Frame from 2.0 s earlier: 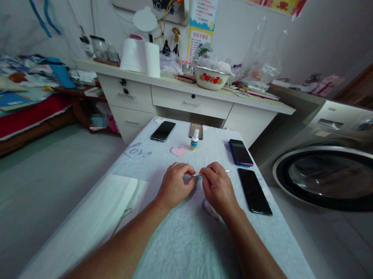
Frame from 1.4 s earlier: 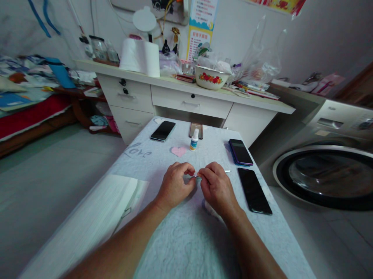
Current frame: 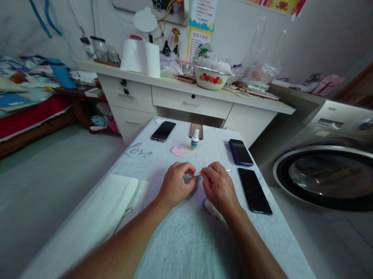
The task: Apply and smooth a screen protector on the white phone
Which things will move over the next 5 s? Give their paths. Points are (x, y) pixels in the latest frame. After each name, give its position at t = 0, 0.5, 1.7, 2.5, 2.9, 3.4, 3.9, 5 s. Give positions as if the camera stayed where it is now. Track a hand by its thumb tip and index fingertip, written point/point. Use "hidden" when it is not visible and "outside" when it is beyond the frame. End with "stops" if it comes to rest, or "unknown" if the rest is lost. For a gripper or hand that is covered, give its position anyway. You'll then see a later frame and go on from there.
right hand: (205, 176)/(199, 176) (210, 173)/(205, 174) (204, 175)/(197, 176) (201, 176)/(195, 176) (205, 174)/(199, 175) (207, 174)/(201, 174) (208, 173)/(202, 173) (222, 168)/(216, 168)

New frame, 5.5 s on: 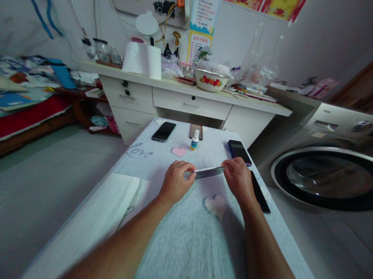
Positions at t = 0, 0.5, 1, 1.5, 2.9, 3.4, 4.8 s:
right hand: (227, 165)/(222, 164) (228, 166)/(222, 165) (228, 165)/(223, 165) (228, 166)/(223, 166) (229, 167)/(225, 166) (230, 166)/(225, 166) (211, 170)/(204, 168)

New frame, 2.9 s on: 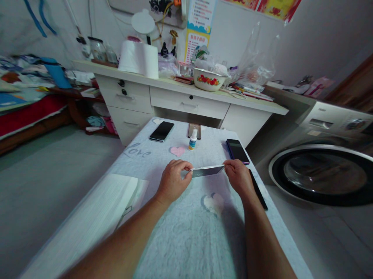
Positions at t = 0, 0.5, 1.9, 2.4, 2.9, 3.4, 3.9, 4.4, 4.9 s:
white smartphone: (205, 171) (205, 171) (202, 171) (195, 172) (202, 172) (205, 171) stops
right hand: (227, 165)/(223, 165) (227, 165)/(223, 164) (209, 168)/(202, 167) (199, 170)/(192, 169) (208, 168)/(202, 167) (224, 164)/(219, 163) (228, 165)/(224, 163) (228, 170)/(222, 172) (229, 167)/(224, 165)

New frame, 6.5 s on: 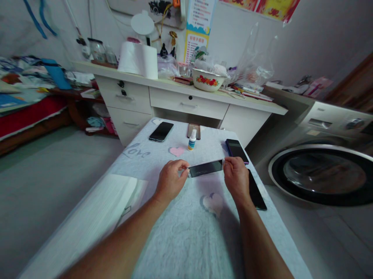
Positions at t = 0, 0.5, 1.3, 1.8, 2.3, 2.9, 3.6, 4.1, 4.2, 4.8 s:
white smartphone: (205, 168) (206, 166) (206, 166) (201, 168) (197, 171) (201, 169) (197, 170) (205, 166) (205, 166) (199, 169)
left hand: (186, 170)/(189, 169) (187, 170)/(189, 168) (187, 172)/(191, 170) (186, 176)/(190, 174) (197, 174)/(198, 168) (196, 169)/(200, 166) (196, 171)/(198, 169) (195, 171)/(198, 168) (195, 170)/(197, 168) (198, 171)/(200, 169)
right hand: (227, 162)/(223, 160) (229, 161)/(224, 158) (226, 162)/(221, 157) (216, 167)/(209, 160) (214, 169)/(206, 162) (211, 170)/(205, 163) (204, 174)/(198, 164) (220, 167)/(215, 162) (221, 166)/(216, 161) (204, 175)/(197, 166)

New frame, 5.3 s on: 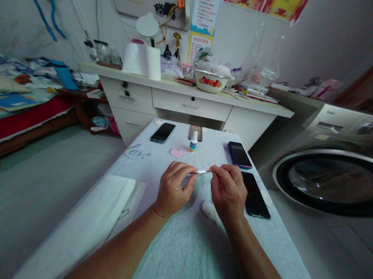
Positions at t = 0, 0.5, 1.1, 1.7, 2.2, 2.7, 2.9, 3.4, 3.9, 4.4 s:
right hand: (217, 174)/(211, 168) (216, 174)/(210, 168) (205, 180)/(198, 172) (221, 172)/(217, 167) (208, 176)/(203, 169) (210, 177)/(204, 170) (215, 174)/(209, 170) (221, 171)/(216, 169) unknown

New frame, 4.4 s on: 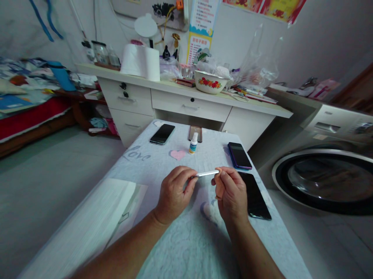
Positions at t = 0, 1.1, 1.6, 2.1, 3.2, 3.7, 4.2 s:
white smartphone: (206, 174) (198, 175) (195, 180) stops
left hand: (194, 178)/(197, 176) (184, 181)/(191, 182) (179, 190)/(188, 190) (179, 188)/(187, 189) (185, 184)/(188, 184) (186, 164)/(192, 159) (186, 164)/(194, 160)
right hand: (222, 170)/(219, 171) (210, 176)/(211, 180) (201, 188)/(202, 189) (203, 183)/(201, 184) (203, 196)/(198, 197) (201, 185)/(198, 185) (201, 181)/(198, 181)

